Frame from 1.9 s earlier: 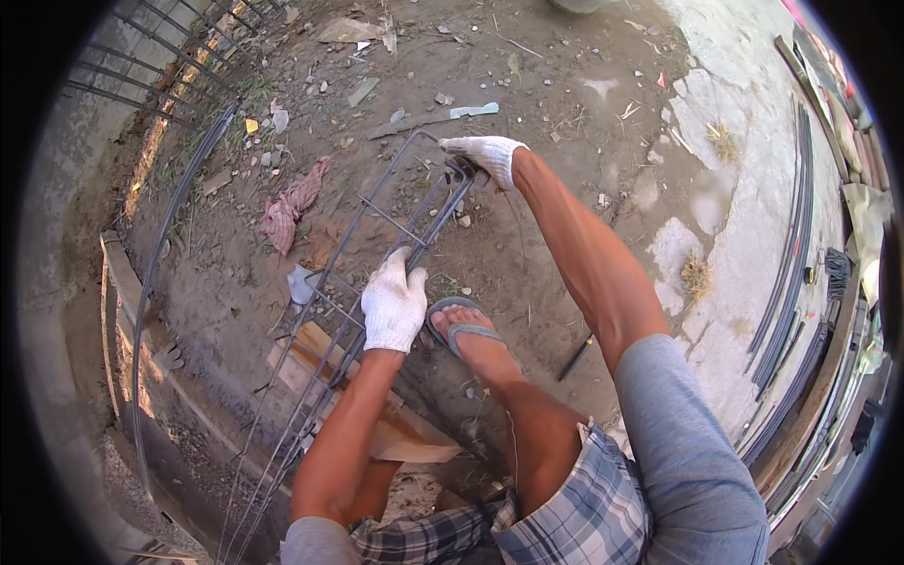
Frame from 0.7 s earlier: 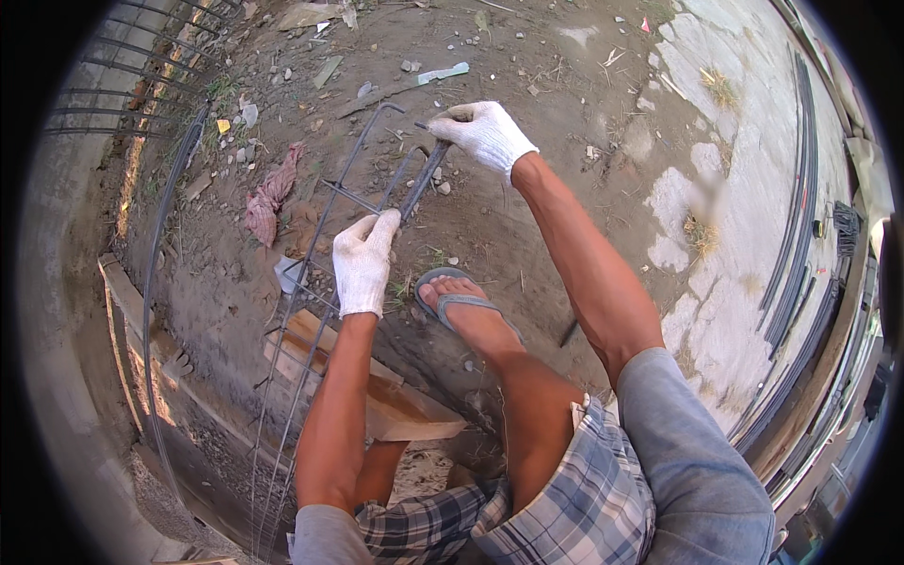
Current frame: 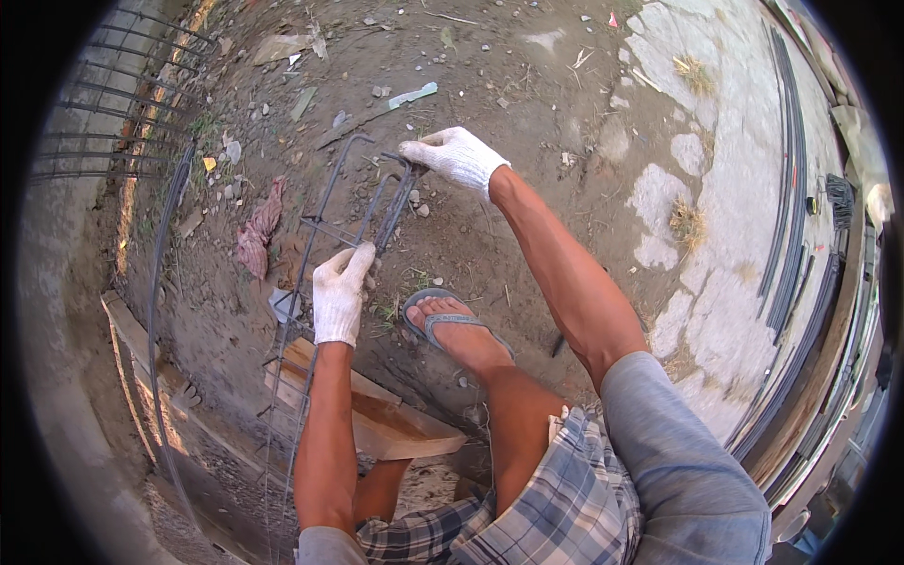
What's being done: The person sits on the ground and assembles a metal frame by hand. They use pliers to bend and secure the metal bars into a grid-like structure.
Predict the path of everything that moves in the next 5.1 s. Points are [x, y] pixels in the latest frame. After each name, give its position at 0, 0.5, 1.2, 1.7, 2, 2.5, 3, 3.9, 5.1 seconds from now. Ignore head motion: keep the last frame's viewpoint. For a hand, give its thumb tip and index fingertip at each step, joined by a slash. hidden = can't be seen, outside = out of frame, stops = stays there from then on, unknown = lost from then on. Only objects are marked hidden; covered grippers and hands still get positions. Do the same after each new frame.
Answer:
thin tie wire: [484, 212] hidden hidden hidden [397, 113] [380, 180] [368, 246] [378, 251] [380, 264]
right hand: [402, 153]/[409, 158] [418, 129]/[421, 149] [428, 178]/[415, 165] [377, 200]/[377, 195] [343, 220]/[338, 218] [352, 236]/[347, 223] [375, 245]/[382, 243] [381, 255]/[391, 265] [389, 292]/[384, 279]

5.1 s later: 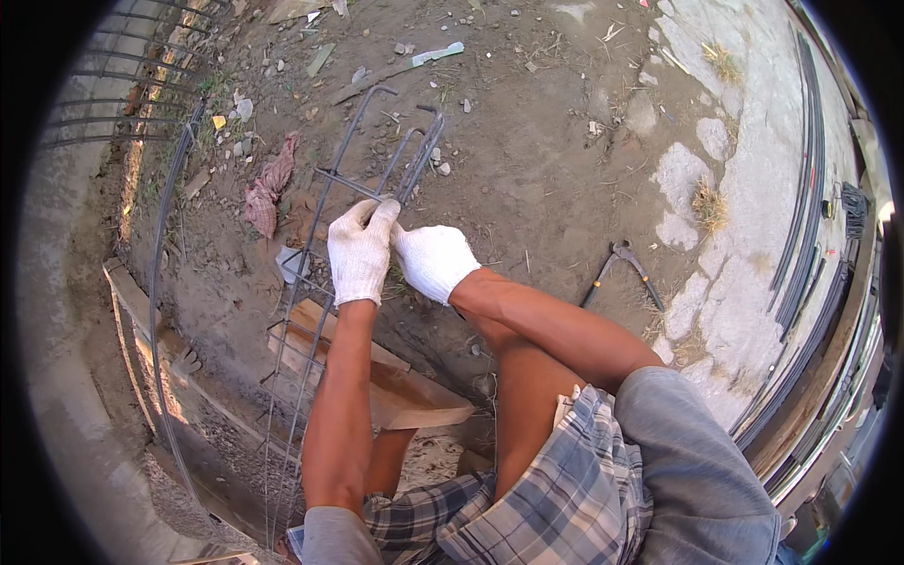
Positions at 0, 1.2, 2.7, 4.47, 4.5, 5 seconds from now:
long steel rebar cage: [316, 287] [311, 326] [313, 287] stops
pliers with black and orange handles: [621, 270] [621, 270] [621, 270] [578, 296] [576, 294] [517, 215]
thin tie wire: [394, 223] hidden [407, 193] hidden hidden hidden
right hand: [403, 252]/[397, 239] [348, 219]/[360, 203] [420, 150]/[445, 169] [572, 280]/[591, 272] [569, 279]/[586, 273] [530, 246]/[529, 242]

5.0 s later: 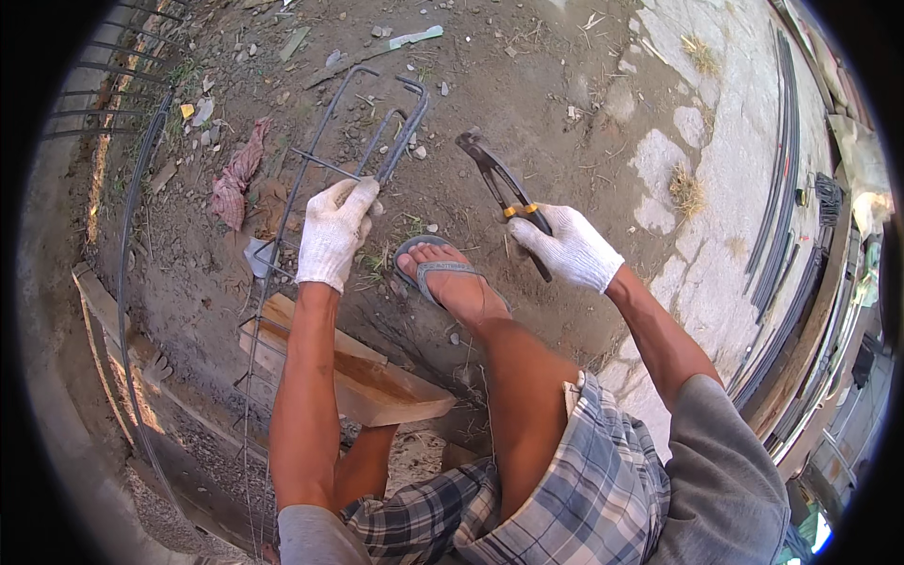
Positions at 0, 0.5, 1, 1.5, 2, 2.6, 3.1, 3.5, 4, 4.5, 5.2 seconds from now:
long steel rebar cage: [285, 274] [284, 279] [288, 275] [288, 277] [291, 278] [296, 272] [300, 270] [300, 271] [304, 302] stops
pliers with black and orange handles: [506, 198] [455, 180] [444, 202] [443, 208] [441, 239] [445, 216] [450, 228] [457, 207] [479, 231] [512, 222] [500, 238]
thin tie wire: hidden hidden hidden hidden hidden hidden hidden hidden [521, 211] [507, 238] [449, 311]
left hand: [374, 181]/[378, 197] [372, 185]/[378, 200] [375, 183]/[380, 196] [374, 185]/[379, 195] [377, 187]/[382, 195] [372, 175]/[381, 193] [377, 174]/[383, 205] [376, 174]/[383, 202] [445, 216]/[412, 190] [484, 250]/[474, 240] [455, 320]/[452, 304]
right hand: [515, 231]/[512, 227] [513, 213]/[482, 153] [486, 226]/[467, 175] [499, 233]/[462, 187] [463, 285]/[453, 260] [474, 239]/[478, 233] [471, 277]/[468, 249] [491, 231]/[499, 192] [495, 259]/[508, 256] [542, 232]/[545, 188] [463, 334]/[452, 312]

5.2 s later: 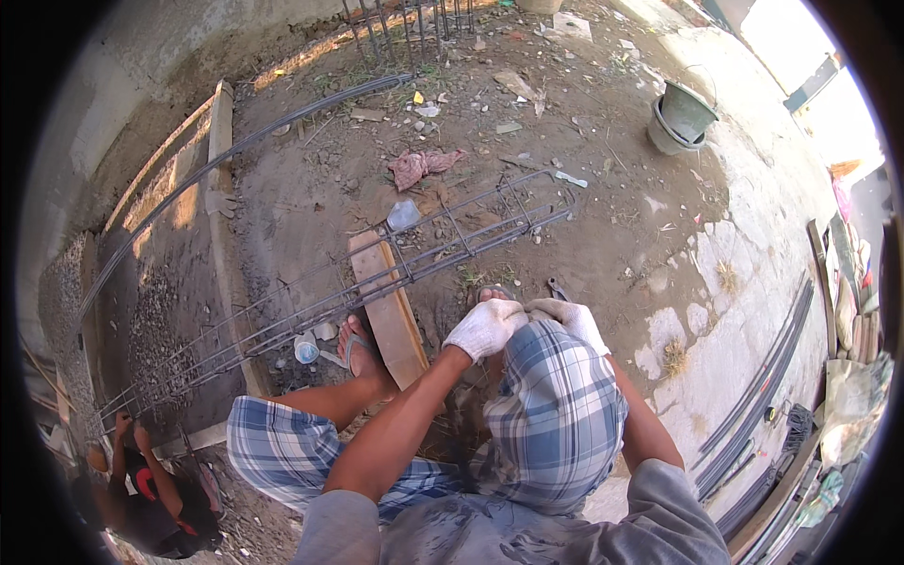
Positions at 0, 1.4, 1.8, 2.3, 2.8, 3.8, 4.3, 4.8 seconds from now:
long steel rebar cage: [374, 266] [405, 256] [383, 253] stops
thin tie wire: [525, 309] hidden hidden [473, 251] [471, 250] [461, 262] [455, 268] hidden
left hand: [523, 319]/[521, 315] [492, 255]/[486, 258] [466, 252]/[458, 259] [469, 250]/[464, 259] [469, 242]/[468, 251] [472, 249]/[463, 258] [472, 253]/[462, 264] [457, 257]/[450, 258]
right hand: [533, 319]/[529, 308] [477, 232]/[474, 227] [465, 243]/[462, 236] [475, 253]/[467, 264] [479, 257]/[481, 264] [462, 292]/[462, 269] [453, 296]/[455, 279] [464, 235]/[463, 238]

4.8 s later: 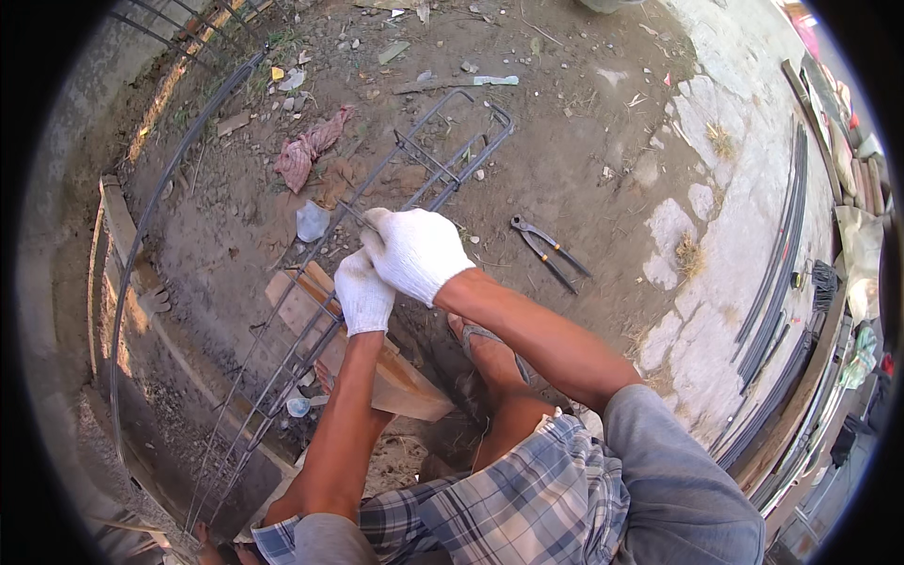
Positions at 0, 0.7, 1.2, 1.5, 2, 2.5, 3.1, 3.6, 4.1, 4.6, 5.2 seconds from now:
pliers with black and orange handles: [547, 249] [547, 249] [547, 249] [547, 249] [547, 249] [547, 251] [460, 265] [451, 275] [452, 288] [447, 294] [448, 296]
left hand: [388, 254]/[383, 255] [393, 256]/[388, 259] [390, 241]/[394, 252] [401, 241]/[398, 261] [400, 244]/[397, 260] [403, 243]/[400, 259] [409, 243]/[402, 252] [409, 243]/[402, 249] [408, 241]/[402, 259] [408, 239]/[402, 250] [406, 240]/[403, 260]
right hand: [376, 240]/[380, 238] [376, 246]/[384, 237] [408, 256]/[412, 247] [410, 256]/[415, 264] [433, 254]/[434, 248] [550, 281]/[567, 257] [529, 271]/[492, 225] [514, 286]/[482, 244] [479, 324]/[484, 287] [472, 306]/[477, 324] [474, 320]/[472, 314]

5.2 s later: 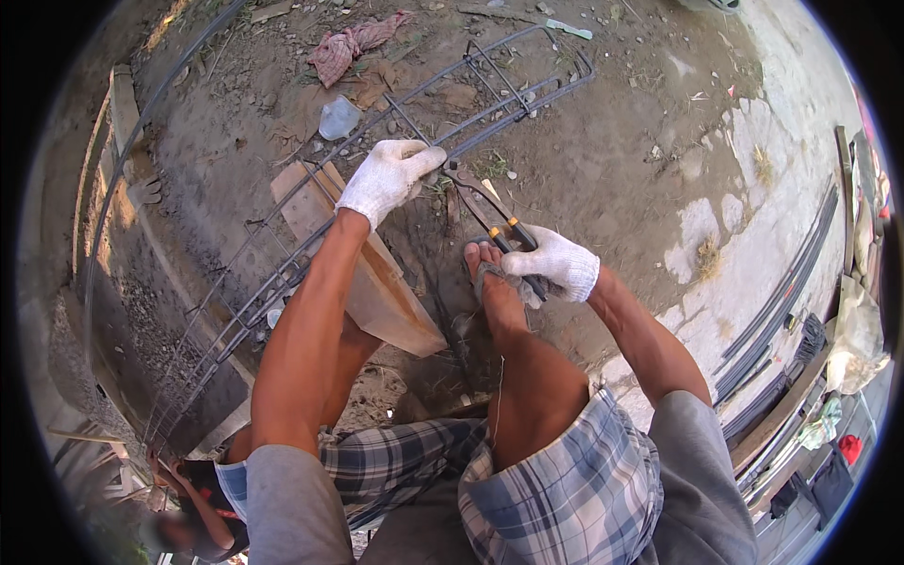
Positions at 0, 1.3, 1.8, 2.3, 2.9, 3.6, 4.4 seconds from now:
pliers with black and orange handles: [493, 222] [498, 203] [490, 223] [496, 213] [494, 212] [484, 252] [496, 266]
left hand: [441, 155]/[431, 176] [420, 137]/[419, 173] [470, 178]/[482, 189] [456, 160]/[477, 167] [469, 159]/[481, 176] [468, 187]/[476, 195] [466, 237]/[467, 236]
right hand: [500, 257]/[493, 251] [521, 237]/[538, 206] [499, 232]/[485, 254] [493, 257]/[509, 227] [495, 255]/[503, 256] [498, 270]/[483, 270] [518, 284]/[508, 253]

